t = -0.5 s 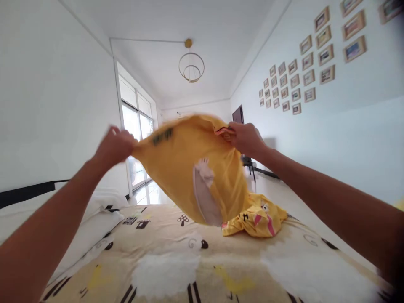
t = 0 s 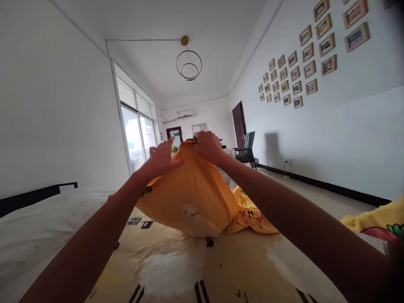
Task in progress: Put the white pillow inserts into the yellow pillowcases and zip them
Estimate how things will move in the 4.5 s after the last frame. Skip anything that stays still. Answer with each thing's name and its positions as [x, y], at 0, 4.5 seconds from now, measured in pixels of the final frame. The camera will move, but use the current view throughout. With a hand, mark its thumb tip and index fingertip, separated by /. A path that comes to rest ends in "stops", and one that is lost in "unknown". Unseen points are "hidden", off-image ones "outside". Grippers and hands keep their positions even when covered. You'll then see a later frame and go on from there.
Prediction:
yellow pillowcase: [188, 192] [200, 242]
white pillow insert: [202, 226] outside
left hand: [176, 159]/[175, 145] [120, 221]/[120, 222]
right hand: [195, 144]/[196, 146] [323, 212]/[318, 204]

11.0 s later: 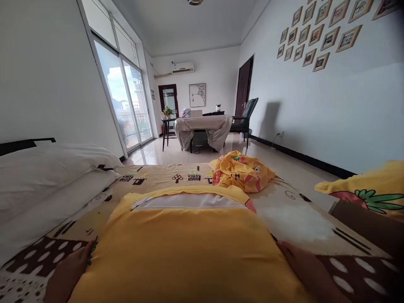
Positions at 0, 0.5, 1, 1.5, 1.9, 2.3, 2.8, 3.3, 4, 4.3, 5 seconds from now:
yellow pillowcase: hidden hidden [187, 224] [188, 231] [187, 230] [185, 231] [190, 244] [173, 233] [191, 233] [184, 236] [183, 231]
white pillow insert: hidden hidden [183, 203] [186, 207] [190, 206] [190, 205] [190, 203] [183, 190] hidden hidden hidden

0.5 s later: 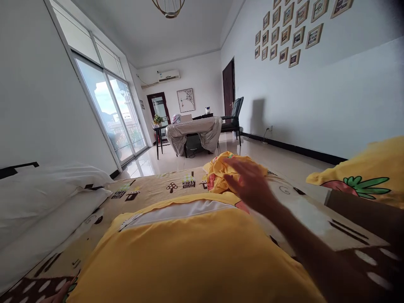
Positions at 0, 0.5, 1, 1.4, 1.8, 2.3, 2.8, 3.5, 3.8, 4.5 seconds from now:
yellow pillowcase: hidden [178, 241] [181, 248] [178, 247] [178, 248] [182, 264] [156, 259] [178, 255] [173, 257] [170, 252]
white pillow insert: hidden [173, 217] [177, 221] [181, 219] [182, 217] [180, 216] [167, 206] hidden hidden hidden
right hand: [221, 181]/[217, 168] [199, 222]/[192, 220] [213, 214]/[227, 223] [206, 234]/[215, 234] [207, 231]/[218, 236] [212, 222]/[225, 230] [214, 196]/[211, 185] [219, 220]/[226, 231] [224, 214]/[229, 223] [219, 194]/[226, 206]

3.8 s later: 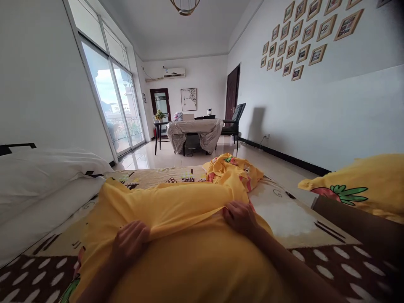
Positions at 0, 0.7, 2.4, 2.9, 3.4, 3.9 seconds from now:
yellow pillowcase: [180, 240] [180, 235] [162, 212] [174, 211] [176, 210] [175, 216]
left hand: [147, 231]/[147, 239] [122, 205]/[124, 208] [243, 242]/[232, 241] [234, 222]/[237, 222] [230, 216]/[235, 206] [230, 212]/[237, 211]
right hand: [227, 207]/[230, 216] [226, 188]/[231, 199] [218, 217]/[222, 217] [236, 202]/[226, 196] [236, 199]/[228, 196] [232, 201]/[222, 190]

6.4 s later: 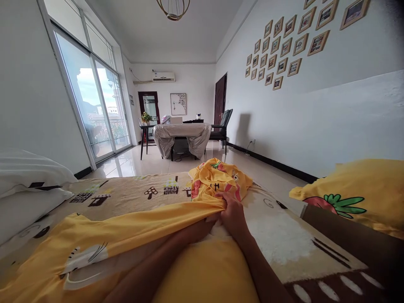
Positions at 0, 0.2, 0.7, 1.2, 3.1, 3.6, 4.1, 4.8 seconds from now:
left hand: [218, 214]/[218, 217] [213, 227]/[220, 225] unknown
right hand: [225, 212]/[215, 197] [224, 211]/[216, 203] [220, 210]/[213, 201] [221, 211]/[213, 202] [220, 212]/[212, 205] [222, 213]/[211, 204] [220, 213]/[213, 207] [224, 218]/[211, 202]

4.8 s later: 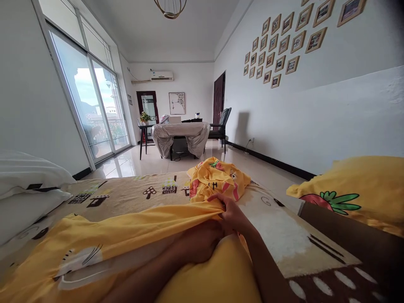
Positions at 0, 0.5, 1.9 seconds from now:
left hand: [222, 242]/[233, 240] [217, 230]/[215, 233] [221, 235]/[226, 234]

